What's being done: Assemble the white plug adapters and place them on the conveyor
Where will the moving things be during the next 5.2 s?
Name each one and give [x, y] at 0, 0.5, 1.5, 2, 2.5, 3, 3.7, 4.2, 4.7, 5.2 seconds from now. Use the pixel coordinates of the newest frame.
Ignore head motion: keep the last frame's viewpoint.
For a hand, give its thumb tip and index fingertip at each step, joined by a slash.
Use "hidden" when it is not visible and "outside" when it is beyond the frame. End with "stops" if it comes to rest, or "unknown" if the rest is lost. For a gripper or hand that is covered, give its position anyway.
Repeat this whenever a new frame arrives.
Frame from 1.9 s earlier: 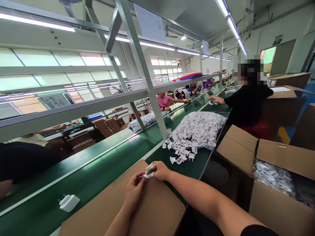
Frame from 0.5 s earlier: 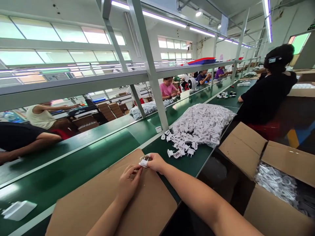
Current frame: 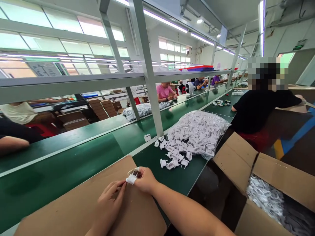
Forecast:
white two-pin plug cap: [131, 178] [134, 175] [132, 179] [138, 166] [136, 165] [126, 181] [120, 195] stops
white adapter housing: [147, 138] [147, 138] [147, 138] [115, 154] [85, 232] [87, 220] [85, 223] [85, 222] [88, 219] [88, 219]
left hand: [127, 183]/[128, 182] [131, 181]/[132, 182] [124, 171]/[123, 171] [129, 146]/[121, 148] [126, 198]/[128, 173] [131, 200]/[127, 188] [129, 197]/[126, 194] [129, 197]/[125, 195] stops
right hand: [123, 182]/[128, 174] [125, 181]/[130, 172] [126, 183]/[127, 177] [134, 166]/[135, 165] [132, 167]/[134, 163] [120, 185]/[125, 169] [124, 191]/[116, 191] stops

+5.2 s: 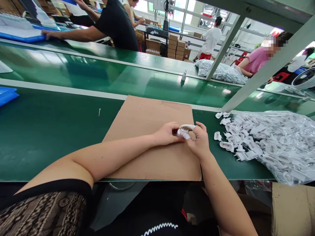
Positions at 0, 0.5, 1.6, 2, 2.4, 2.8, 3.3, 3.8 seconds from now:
white two-pin plug cap: [183, 132] [183, 134] [213, 155] [213, 154] [214, 153] [215, 149] [186, 95] [170, 86]
white adapter housing: [177, 132] [177, 134] [193, 148] [196, 148] [198, 150] [203, 149] [183, 98] [170, 90]
white two-pin plug cap: hidden hidden hidden hidden hidden hidden [216, 137] [203, 134]
left hand: [187, 140]/[181, 136] [186, 140]/[183, 136] [179, 141]/[182, 139] [179, 141]/[180, 139] [179, 141]/[182, 137] [186, 140]/[183, 130] [180, 100]/[176, 96] [171, 92]/[161, 86]
right hand: [187, 133]/[182, 128] [185, 134]/[182, 130] [179, 138]/[181, 130] [182, 140]/[182, 133] [179, 138]/[182, 131] [196, 134]/[204, 127] [201, 139]/[208, 135] [205, 138]/[203, 132]

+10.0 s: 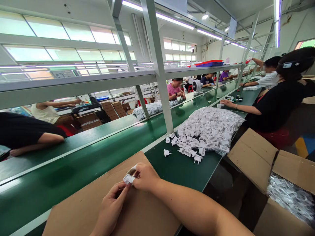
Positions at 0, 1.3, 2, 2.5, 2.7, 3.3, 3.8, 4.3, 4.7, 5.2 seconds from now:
white two-pin plug cap: [128, 179] [129, 179] [129, 179] [129, 179] [128, 180] [129, 178] [128, 179] [128, 177] [134, 166] [130, 172]
left hand: [129, 185]/[129, 183] [130, 185]/[130, 182] [130, 185]/[130, 182] [130, 185]/[131, 183] [129, 185]/[130, 183] [128, 184]/[128, 181] [126, 182]/[127, 181] [128, 182]/[128, 178] [137, 185]/[135, 172] [124, 177]/[127, 175]
right hand: [126, 182]/[128, 177] [126, 183]/[128, 177] [126, 183]/[128, 177] [125, 184]/[127, 177] [126, 184]/[128, 177] [129, 178]/[127, 177] [124, 182]/[125, 174] [121, 180]/[127, 170] [126, 168]/[132, 162] [124, 172]/[129, 167]

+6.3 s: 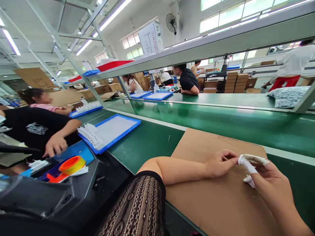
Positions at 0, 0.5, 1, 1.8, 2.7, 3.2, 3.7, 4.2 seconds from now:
white two-pin plug cap: [245, 162] [243, 160] [253, 161] hidden [252, 165] [243, 167] [238, 167] [238, 167]
left hand: [238, 159]/[239, 161] [241, 165]/[241, 164] [241, 168]/[242, 167] [242, 168]/[240, 169] [237, 169]/[236, 169] [242, 169]/[237, 170] [246, 177]/[236, 172] [243, 178]/[233, 172]
right hand: [244, 166]/[244, 156] [247, 167]/[250, 154] [252, 161]/[260, 153] unknown

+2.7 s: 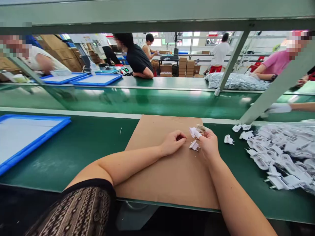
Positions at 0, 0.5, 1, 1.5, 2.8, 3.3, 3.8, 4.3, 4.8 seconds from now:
white two-pin plug cap: [195, 132] [189, 136] [187, 137] stops
left hand: [186, 139]/[185, 139] [188, 138]/[186, 140] [191, 143]/[186, 142] [189, 144]/[185, 142] unknown
right hand: [192, 130]/[196, 125] [188, 133]/[190, 127] [185, 137]/[188, 129] [186, 140]/[187, 130] stops

